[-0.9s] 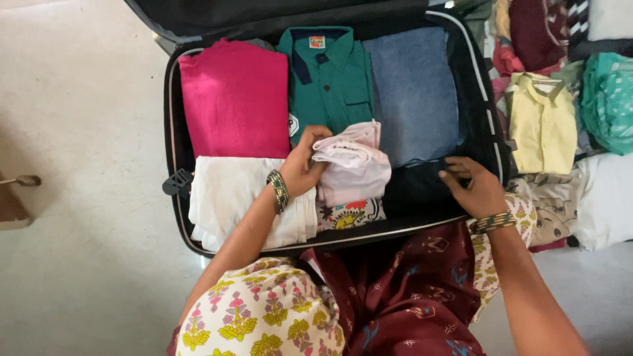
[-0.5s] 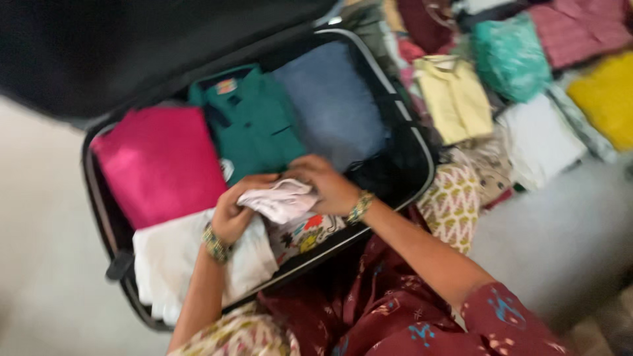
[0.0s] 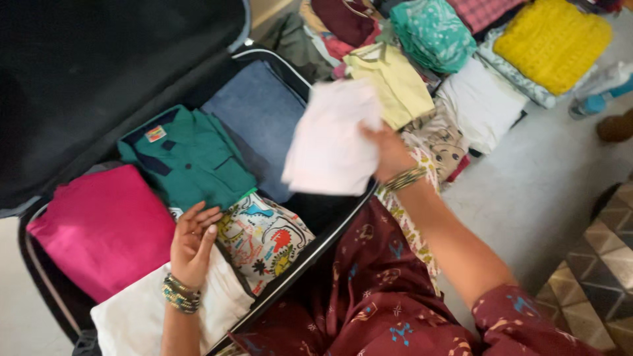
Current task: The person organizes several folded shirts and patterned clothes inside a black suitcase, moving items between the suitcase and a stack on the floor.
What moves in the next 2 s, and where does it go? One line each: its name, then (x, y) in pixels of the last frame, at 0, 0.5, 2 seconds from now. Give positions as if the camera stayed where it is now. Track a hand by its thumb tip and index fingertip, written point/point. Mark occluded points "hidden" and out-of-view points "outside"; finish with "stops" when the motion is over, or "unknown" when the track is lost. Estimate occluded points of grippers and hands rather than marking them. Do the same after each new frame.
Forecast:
pale pink folded garment: (334, 138) (451, 143) (195, 348)
left hand: (213, 228)/(203, 204) (212, 231)/(208, 210) outside
right hand: (363, 128)/(356, 117) (461, 132)/(454, 125) (285, 226)/(274, 216)

